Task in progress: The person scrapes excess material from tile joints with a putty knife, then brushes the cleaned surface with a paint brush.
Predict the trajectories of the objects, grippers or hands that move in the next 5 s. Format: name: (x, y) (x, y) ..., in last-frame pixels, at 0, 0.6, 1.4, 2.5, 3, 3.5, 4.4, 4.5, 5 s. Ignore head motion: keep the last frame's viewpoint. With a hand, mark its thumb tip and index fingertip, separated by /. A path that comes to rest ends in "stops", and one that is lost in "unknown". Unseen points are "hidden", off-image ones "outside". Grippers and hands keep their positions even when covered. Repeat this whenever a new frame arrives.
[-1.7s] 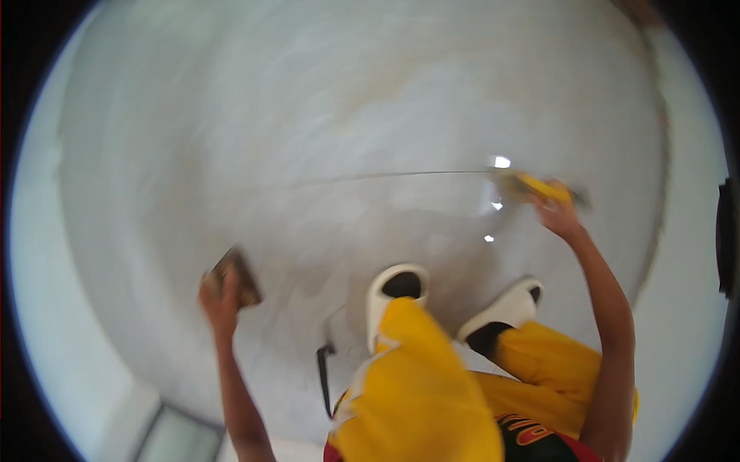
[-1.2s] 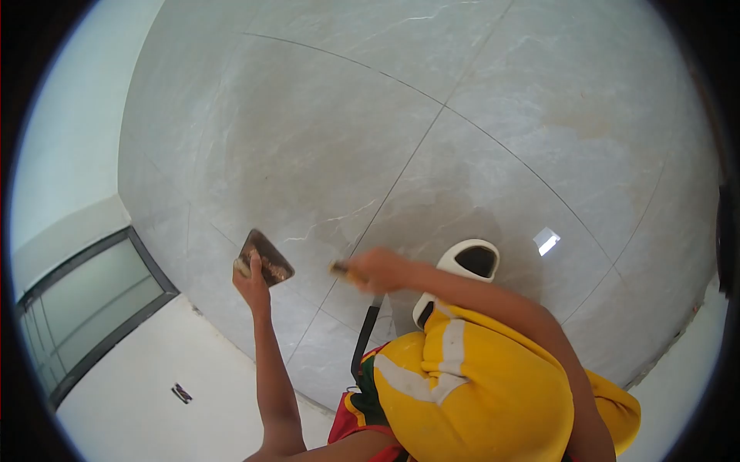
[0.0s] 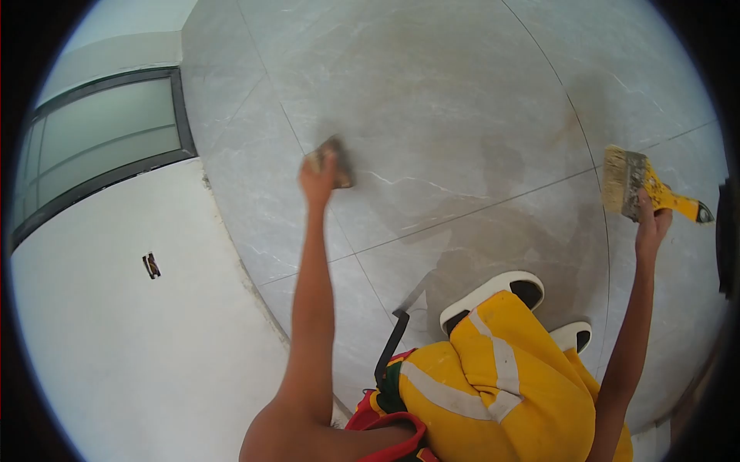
wide metal putty knife: (336, 163) (392, 182) (517, 244) (419, 268) (446, 224) (303, 285) (328, 260) (336, 252) (392, 217)
yellow-handled paint brush: (647, 191) (668, 207) (634, 207) (549, 219) (516, 227) (339, 246) (520, 184) (642, 169) (504, 173)
left hand: (343, 155)/(333, 155) (414, 173)/(399, 173) (507, 246)/(493, 236) (410, 260)/(408, 264) (424, 213)/(440, 204) (305, 291)/(305, 283) (324, 253)/(323, 254) (337, 243)/(334, 245) (391, 223)/(390, 215)
right hand: (643, 191)/(649, 182) (659, 208)/(663, 202) (629, 205)/(635, 190) (543, 216)/(549, 186) (518, 224)/(521, 194) (355, 247)/(353, 239) (517, 206)/(525, 191) (630, 182)/(641, 175) (508, 179)/(516, 167)

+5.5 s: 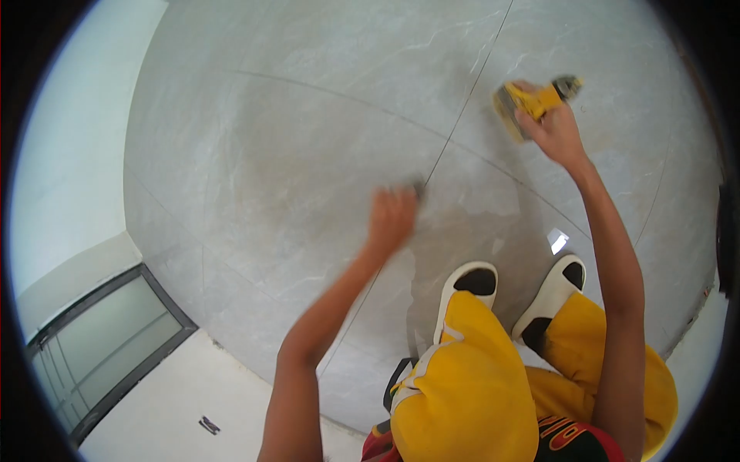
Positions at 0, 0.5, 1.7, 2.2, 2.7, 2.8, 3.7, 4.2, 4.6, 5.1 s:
wide metal putty knife: (415, 191) (406, 134) (472, 99) (472, 67) (400, 108) (390, 111) (445, 99) (425, 153) (374, 158) (517, 159)
yellow-handled paint brush: (530, 104) (539, 145) (592, 143) (593, 173) (450, 196) (444, 143) (645, 146) (560, 174) (588, 112) (636, 215)
left hand: (399, 196)/(400, 189) (399, 150)/(407, 138) (457, 83)/(439, 79) (473, 59)/(461, 47) (400, 97)/(381, 96) (383, 97)/(365, 101) (447, 91)/(431, 78) (422, 143)/(412, 124) (379, 146)/(358, 143) (511, 168)/(531, 165)
right hand: (519, 109)/(518, 81) (539, 153)/(537, 125) (593, 137)/(598, 121) (599, 168)/(602, 148) (475, 191)/(473, 170) (460, 139)/(461, 122) (642, 143)/(649, 133) (555, 170)/(558, 148) (582, 115)/(591, 111) (643, 210)/(649, 197)

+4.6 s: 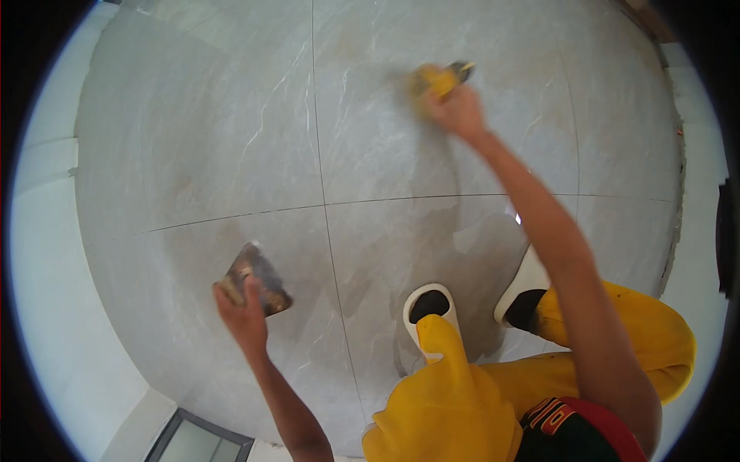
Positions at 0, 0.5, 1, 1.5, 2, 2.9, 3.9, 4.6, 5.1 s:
wide metal putty knife: (258, 282) (382, 190) (434, 137) (433, 205) (541, 155) (438, 157) (447, 135) (472, 147) (452, 164)
yellow-handled paint brush: (437, 82) (551, 139) (559, 157) (577, 194) stops
left hand: (254, 273)/(242, 276) (383, 201)/(399, 186) (418, 143)/(432, 132) (423, 201)/(423, 195) (554, 195)/(528, 152) (461, 185)/(435, 172) (473, 146)/(430, 131) (453, 169)/(440, 172) (436, 166)/(444, 169)
right hand: (424, 97)/(433, 84) (547, 139)/(547, 119) (555, 151)/(552, 128) (538, 189)/(541, 147) (532, 130)/(539, 154) (438, 161)/(446, 171) (437, 145)/(437, 157) (474, 145)/(473, 157) (456, 156)/(457, 169)

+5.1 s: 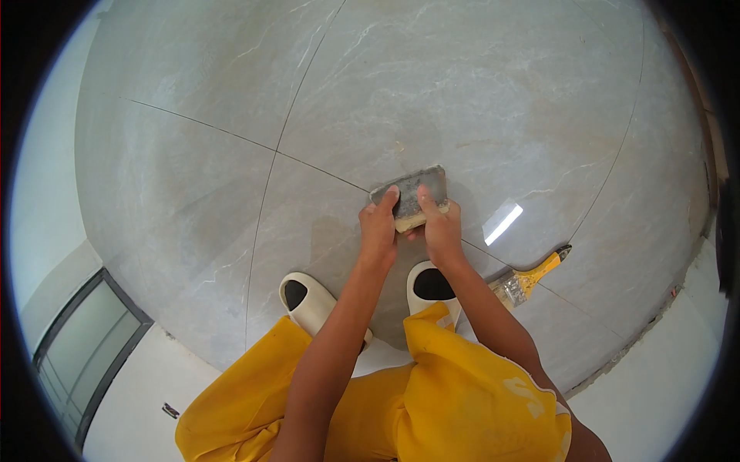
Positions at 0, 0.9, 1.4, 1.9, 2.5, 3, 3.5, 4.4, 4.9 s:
wide metal putty knife: (412, 196) (409, 180) (414, 179) (419, 180) (417, 187) (411, 154) (416, 155) (389, 149) (386, 140)
left hand: (395, 189)/(403, 195) (393, 156)/(401, 171) (396, 158)/(399, 176) (398, 147)/(406, 159) (393, 180)/(402, 189) (389, 167)/(397, 178) (397, 158)/(407, 169) (389, 162)/(397, 180) (387, 158)/(399, 177)
right hand: (419, 192)/(414, 202) (411, 173)/(416, 184) (417, 162)/(417, 171) (422, 164)/(420, 174) (417, 182)/(420, 192) (409, 161)/(418, 170) (416, 149)/(421, 155) (398, 179)/(402, 149) (397, 179)/(401, 153)

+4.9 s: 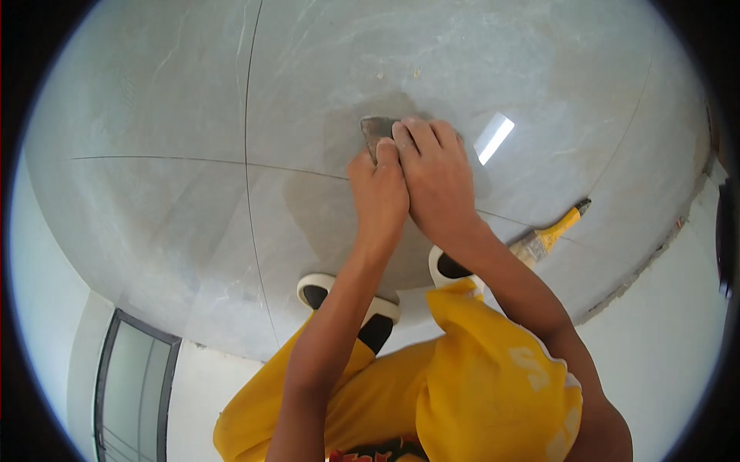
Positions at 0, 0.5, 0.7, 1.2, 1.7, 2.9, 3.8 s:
wide metal putty knife: (383, 131) (387, 135) (383, 120) (493, 172) (447, 183) (230, 159) (232, 183)
yellow-handled paint brush: (547, 237) (547, 237) (547, 237) (547, 237) (547, 237) (547, 237) (501, 229)
left hand: (389, 155)/(408, 174) (386, 143)/(404, 155) (392, 141)/(407, 153) (433, 203)/(444, 191) (418, 178)/(427, 181) (209, 157)/(219, 147) (233, 169)/(206, 174)
right hand: (407, 179)/(406, 145) (411, 161)/(403, 126) (414, 161)/(406, 127) (481, 180)/(487, 170) (452, 183)/(444, 182) (566, 243)/(591, 231) (490, 273)/(495, 240)

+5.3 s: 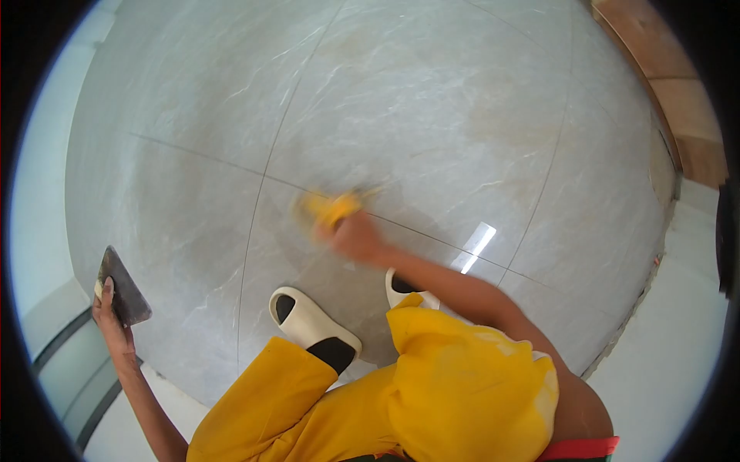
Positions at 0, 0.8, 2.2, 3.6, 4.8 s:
wide metal putty knife: (121, 292) (125, 247) (138, 238) (206, 258) (277, 139)
yellow-handled paint brush: (332, 209) (531, 191) (449, 136) (269, 227) (269, 227)
left hand: (106, 279)/(112, 273) (108, 234)/(112, 229) (126, 231)/(121, 242) (191, 265)/(207, 255) (175, 266)/(187, 258)
right hand: (340, 210)/(347, 200) (524, 196)/(530, 191) (433, 149)/(427, 128) (224, 267)/(234, 242) (285, 157)/(309, 149)

